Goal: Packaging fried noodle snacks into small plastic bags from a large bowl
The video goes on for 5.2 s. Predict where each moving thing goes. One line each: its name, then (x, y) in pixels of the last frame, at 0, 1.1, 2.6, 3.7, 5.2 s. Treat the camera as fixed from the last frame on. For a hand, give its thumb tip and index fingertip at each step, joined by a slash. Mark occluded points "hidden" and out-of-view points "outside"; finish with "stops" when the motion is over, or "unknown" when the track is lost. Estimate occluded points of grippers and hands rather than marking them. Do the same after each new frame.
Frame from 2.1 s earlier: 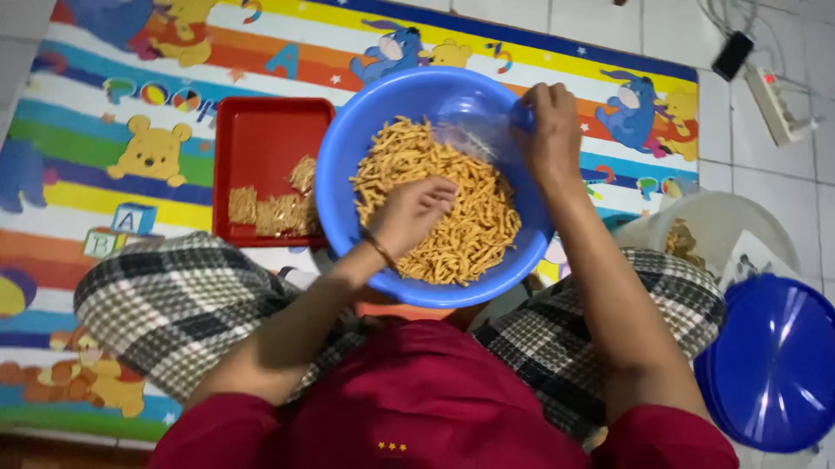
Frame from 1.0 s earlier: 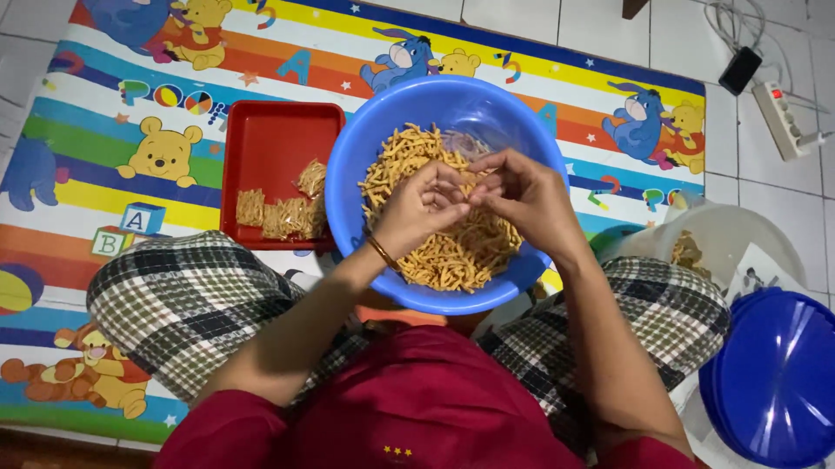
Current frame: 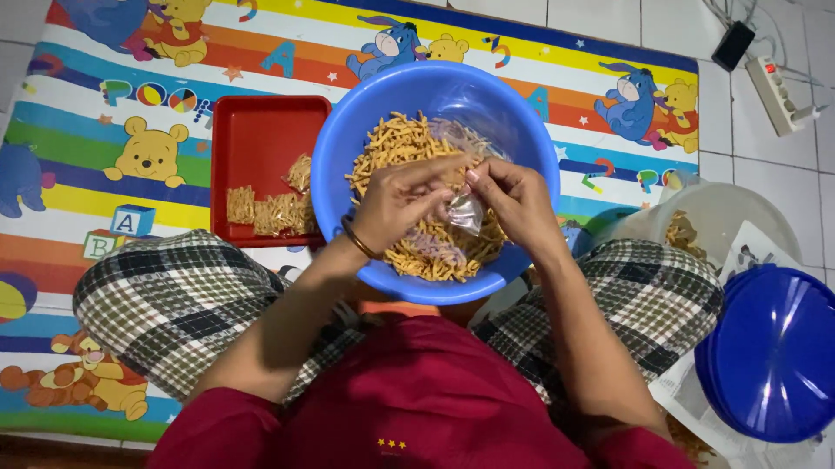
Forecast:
small clear plastic bag: (446, 221) (414, 194) (438, 224) (428, 226) (416, 205)
left hand: (447, 192)/(461, 159) (394, 193)/(407, 170) (425, 220)/(450, 192) (428, 207)/(429, 201) (413, 170)/(420, 174)
right hand: (470, 177)/(470, 194) (468, 250)/(445, 210) (458, 188)/(467, 165) (453, 198)/(449, 186) (460, 250)/(448, 221)

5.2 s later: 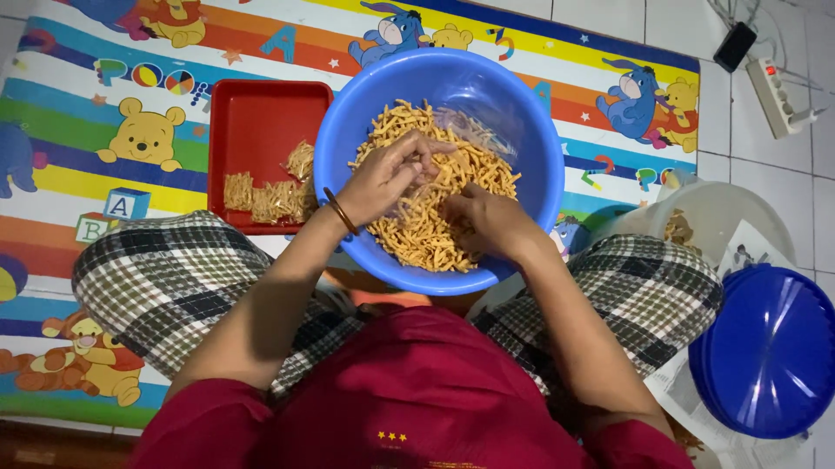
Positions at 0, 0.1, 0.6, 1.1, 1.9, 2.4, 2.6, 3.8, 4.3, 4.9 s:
small clear plastic bag: (420, 195) (420, 194) (426, 202) (431, 208) (438, 200) (441, 159) (443, 165) (451, 155) (452, 161) (447, 171)
left hand: (418, 160)/(425, 164) (419, 164)/(426, 169) (425, 172)/(431, 178) (430, 175)/(439, 179) (431, 172)/(439, 174) (404, 143)/(422, 135) (414, 152)/(447, 145) (422, 158)/(436, 139) (433, 184)/(444, 138) (440, 190)/(449, 150)
right hand: (460, 244)/(450, 214) (462, 242)/(454, 218) (499, 197)/(495, 175) (466, 187)/(466, 171) (446, 176)/(448, 162) (488, 152)/(504, 151) (480, 154)/(499, 145) (466, 219)/(463, 199) (512, 173)/(517, 160) (476, 157)/(486, 149)

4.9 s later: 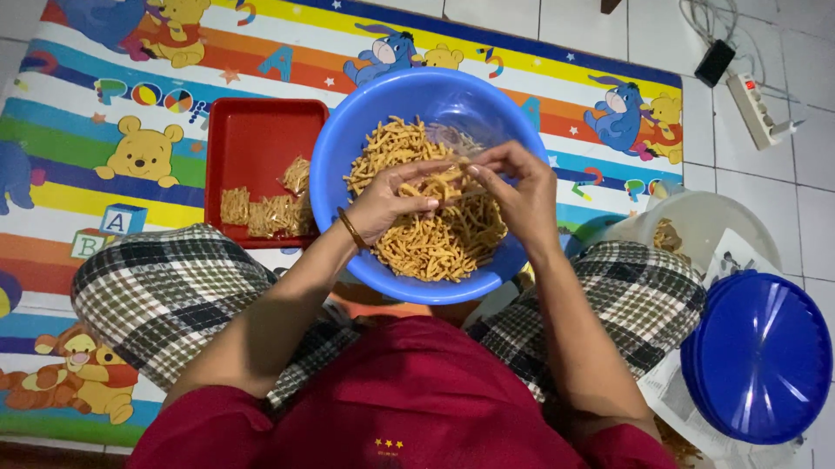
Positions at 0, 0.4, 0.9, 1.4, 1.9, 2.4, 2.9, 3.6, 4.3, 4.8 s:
small clear plastic bag: (441, 184) (431, 161) (431, 162) (441, 175) (442, 177) (434, 164) (424, 166) (430, 186) (428, 169) (430, 175)
left hand: (434, 202)/(443, 164) (421, 189)/(427, 142) (422, 185)/(428, 145) (434, 196)/(438, 151) (435, 201)/(436, 160) (428, 189)/(426, 149) (413, 199)/(410, 159) (426, 208)/(428, 169) (417, 201)/(412, 161) (418, 204)/(415, 165)
right hand: (468, 170)/(478, 162) (471, 228)/(479, 218) (459, 239)/(460, 231) (558, 135)/(566, 131) (486, 158)/(485, 159) (448, 228)/(450, 214) (493, 197)/(478, 178) (492, 161)/(509, 150) (471, 222)/(466, 204) (495, 194)/(490, 189)

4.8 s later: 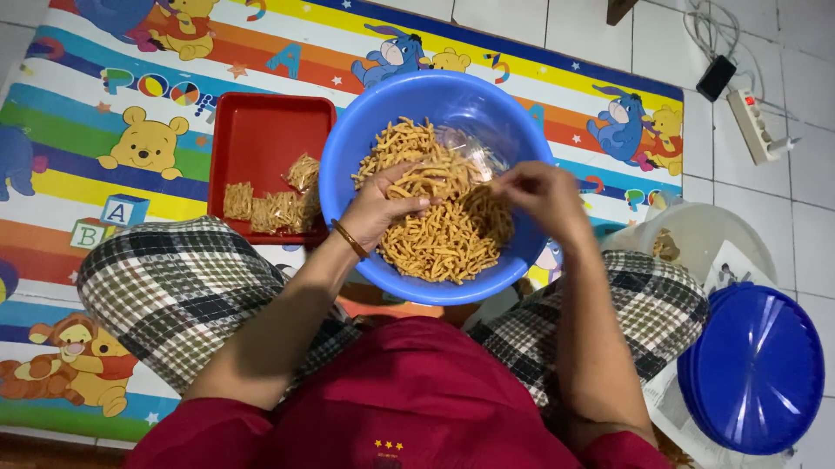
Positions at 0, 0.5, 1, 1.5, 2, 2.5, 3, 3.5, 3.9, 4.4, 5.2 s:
small clear plastic bag: (438, 175) (443, 182) (442, 191) (443, 195) (415, 160) (427, 166) (435, 176) (433, 181) (434, 185) (427, 164) (439, 177)
fried noodle stick: hidden hidden hidden hidden hidden hidden (513, 143) (459, 158) hidden hidden hidden
left hand: (426, 204)/(424, 164) (432, 208)/(432, 167) (441, 215)/(443, 177) (444, 216)/(450, 173) (414, 191)/(406, 140) (422, 201)/(415, 153) (432, 208)/(423, 162) (432, 210)/(425, 166) (434, 213)/(431, 171) (416, 191)/(408, 150) (430, 210)/(427, 162)
right hand: (503, 197)/(498, 191) (556, 151)/(564, 144) (472, 180)/(479, 166) (471, 184)/(473, 181) (482, 199)/(477, 191) (478, 198)/(478, 186) (530, 147)/(544, 143) (477, 157)/(486, 151) (463, 171)/(465, 161) (464, 191)/(470, 177) (516, 161)/(519, 151)

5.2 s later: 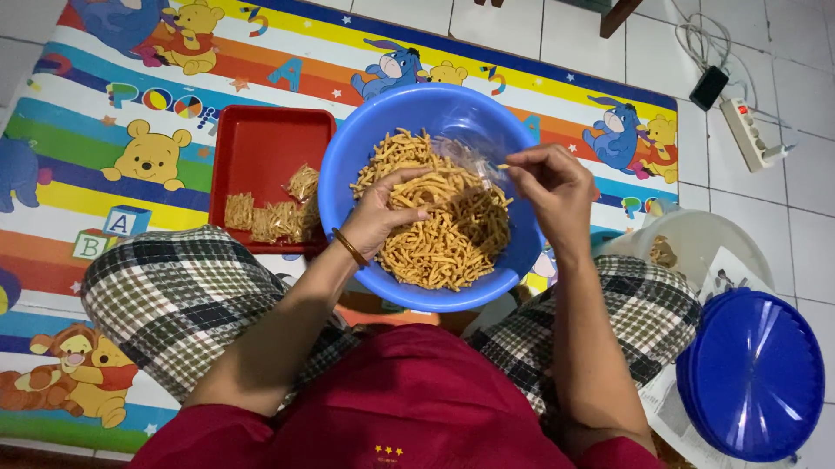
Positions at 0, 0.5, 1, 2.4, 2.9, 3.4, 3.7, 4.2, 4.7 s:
left hand: (427, 218)/(424, 172) (436, 224)/(434, 178) (425, 209)/(420, 162) (435, 224)/(435, 182) (438, 228)/(438, 186) (419, 206)/(413, 163) (424, 212)/(417, 166) (426, 214)/(421, 168) (434, 219)/(429, 176)
right hand: (510, 171)/(512, 161) (463, 183)/(483, 170) (464, 211)/(466, 205) (473, 191)/(484, 153) (468, 182)/(495, 147) (492, 205)/(489, 194) (479, 221)/(481, 197) (508, 175)/(515, 167) (520, 156)/(534, 150)

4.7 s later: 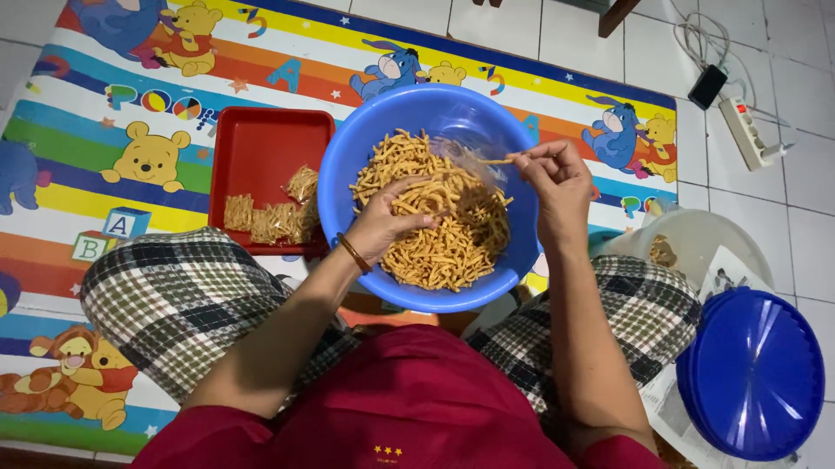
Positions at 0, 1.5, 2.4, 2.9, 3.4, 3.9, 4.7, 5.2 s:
small clear plastic bag: (434, 193) (432, 203) (404, 164) (410, 166) (420, 172) (439, 187) (443, 205) (438, 205)
curved fried noodle stick: hidden hidden hidden hidden (489, 192) (501, 166) (468, 175) hidden
left hand: (432, 221)/(427, 178) (436, 226)/(437, 185) (403, 193)/(392, 157) (405, 195)/(396, 159) (413, 204)/(402, 164) (420, 221)/(416, 174) (438, 235)/(438, 196) (437, 232)/(441, 192)
right hand: (517, 158)/(532, 152) (457, 190)/(457, 184) (473, 196)/(479, 181) (454, 207)/(455, 191) (504, 200)/(501, 192) (528, 172)/(529, 164) (478, 179)/(488, 174) (475, 173)/(463, 178)

